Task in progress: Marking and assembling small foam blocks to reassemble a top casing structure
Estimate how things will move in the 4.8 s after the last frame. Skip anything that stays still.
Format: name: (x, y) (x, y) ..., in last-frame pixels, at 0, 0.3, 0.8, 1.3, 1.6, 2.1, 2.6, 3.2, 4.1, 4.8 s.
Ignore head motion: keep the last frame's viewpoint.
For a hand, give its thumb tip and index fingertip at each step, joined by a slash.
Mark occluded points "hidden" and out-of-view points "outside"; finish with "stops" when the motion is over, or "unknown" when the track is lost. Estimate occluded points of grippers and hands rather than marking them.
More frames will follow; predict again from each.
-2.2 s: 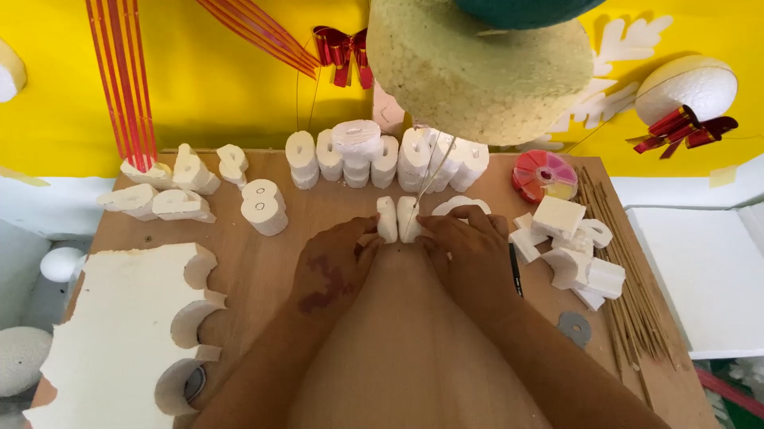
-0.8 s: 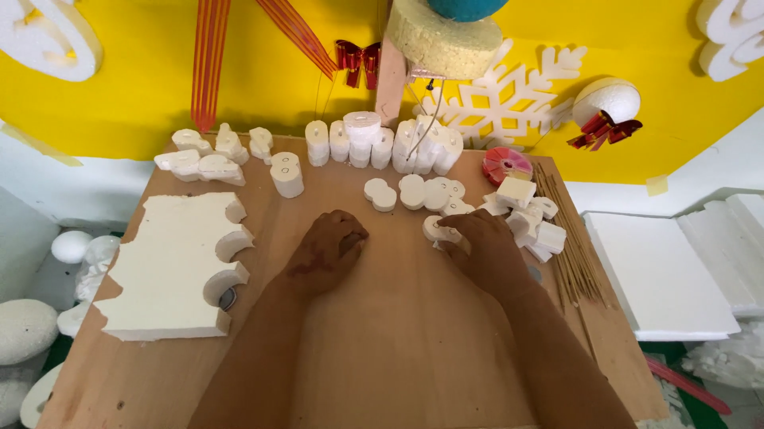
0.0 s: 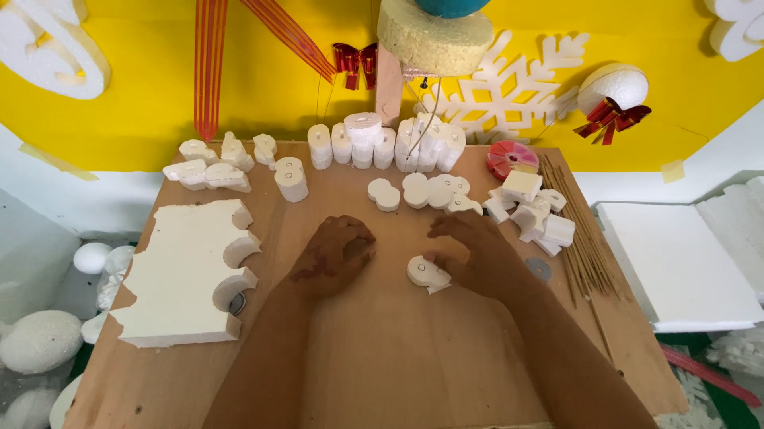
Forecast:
black pen: (493, 242) (493, 242) (493, 242) (493, 242) (493, 242) (493, 242) (493, 242) (490, 246) (440, 245) (430, 246)
white foam figure-eight slice: (439, 191) (439, 191) (439, 191) (441, 186) (426, 223) (375, 270) (375, 271) (378, 275) (387, 278) (389, 279)
foam figure-eight slice with drawn circles: (427, 272) (429, 271) (429, 271) (429, 271) (429, 271) (428, 270) (477, 200) (470, 207) stops
left hand: (366, 251)/(373, 240) (366, 251)/(373, 240) (366, 250)/(372, 239) (366, 250)/(372, 239) (360, 243)/(365, 234) (358, 233)/(364, 229) (374, 291)/(372, 241) (372, 295)/(384, 248) (377, 282)/(386, 247) (381, 282)/(388, 254)
right hand: (433, 258)/(428, 232) (430, 233)/(433, 215) (438, 231)/(442, 208) (440, 217)/(439, 204) (438, 238)/(445, 230) (434, 290)/(418, 251) (467, 212)/(491, 181) (483, 259)/(499, 274) (404, 262)/(397, 259) (397, 262)/(395, 261)

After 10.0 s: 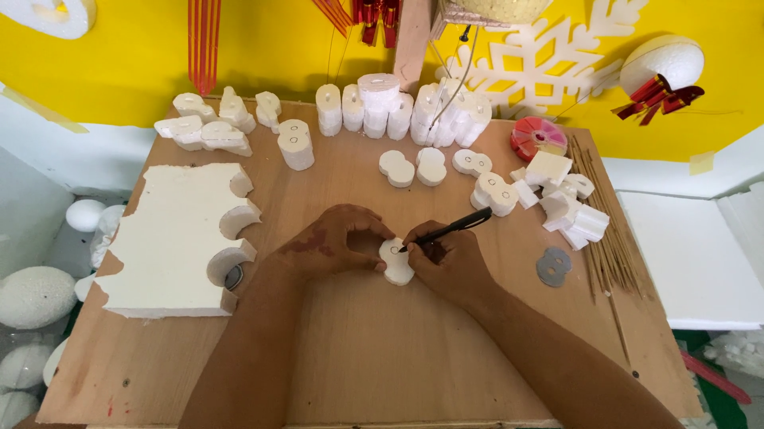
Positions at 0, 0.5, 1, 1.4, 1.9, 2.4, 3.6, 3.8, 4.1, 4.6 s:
black pen: (445, 231) (447, 230) (448, 230) (456, 242) (451, 247) (448, 249) (449, 249) stops
right hand: (412, 246)/(408, 247) (412, 244)/(410, 245) (414, 246)/(411, 246) (420, 258)/(415, 259) (412, 262)/(412, 260) (410, 264)/(410, 262) (413, 267)/(408, 266) (414, 267)/(409, 266) (411, 266)/(408, 263) (416, 260)/(414, 257)

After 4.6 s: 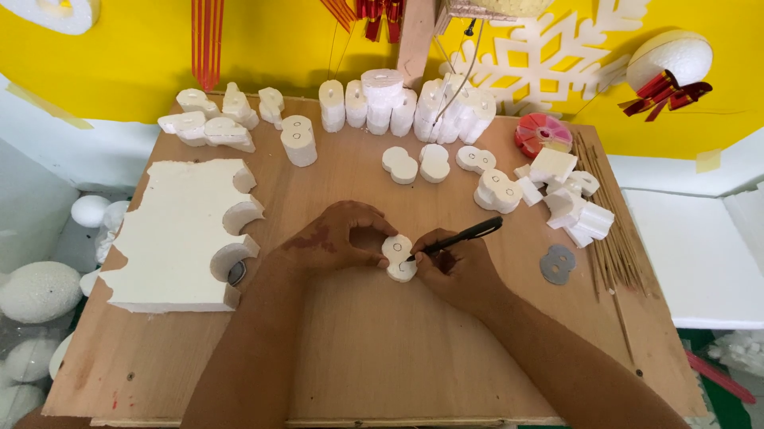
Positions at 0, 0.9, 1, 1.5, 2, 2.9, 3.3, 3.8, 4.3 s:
black pen: (455, 240) (456, 238) (456, 238) (455, 241) (456, 239) (495, 239) (481, 223) (480, 264) (573, 205)
white foam figure-eight slice: (399, 257) (400, 257) (400, 257) (399, 257) (400, 257) (474, 221) (480, 222) (486, 224) (492, 225)
left hand: (394, 263)/(402, 233) (392, 262)/(401, 229) (392, 262)/(402, 231) (394, 262)/(403, 233) (393, 262)/(402, 231) (392, 252)/(402, 212) (390, 241)/(400, 212) stops
right hand: (419, 257)/(417, 254) (420, 261)/(418, 259) (424, 261)/(419, 259) (421, 264)/(417, 263) (424, 261)/(418, 260) (474, 240)/(473, 200) (469, 213)/(468, 194) (454, 241)/(458, 238) (568, 178)/(578, 170)

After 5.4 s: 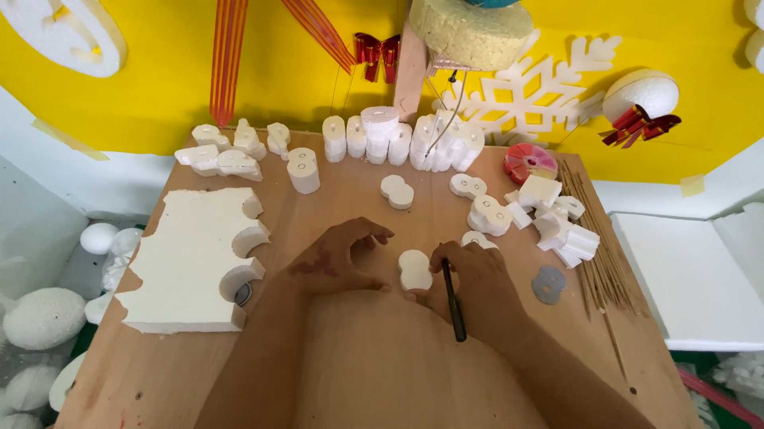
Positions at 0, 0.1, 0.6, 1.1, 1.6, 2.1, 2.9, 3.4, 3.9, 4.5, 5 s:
black pen: (452, 296) (460, 288) (468, 244) (464, 249) stops
left hand: (383, 289)/(390, 238) (386, 297)/(391, 238) (408, 291)/(416, 246) stops
right hand: (417, 296)/(433, 272) (426, 278)/(433, 260) (431, 248)/(425, 248) (427, 254)/(429, 254) (422, 258)/(427, 256) (424, 259)/(428, 258) (424, 257)/(428, 255) (425, 256)/(428, 254) (432, 254)/(432, 254) (433, 257)/(434, 254) (426, 258)/(428, 258)

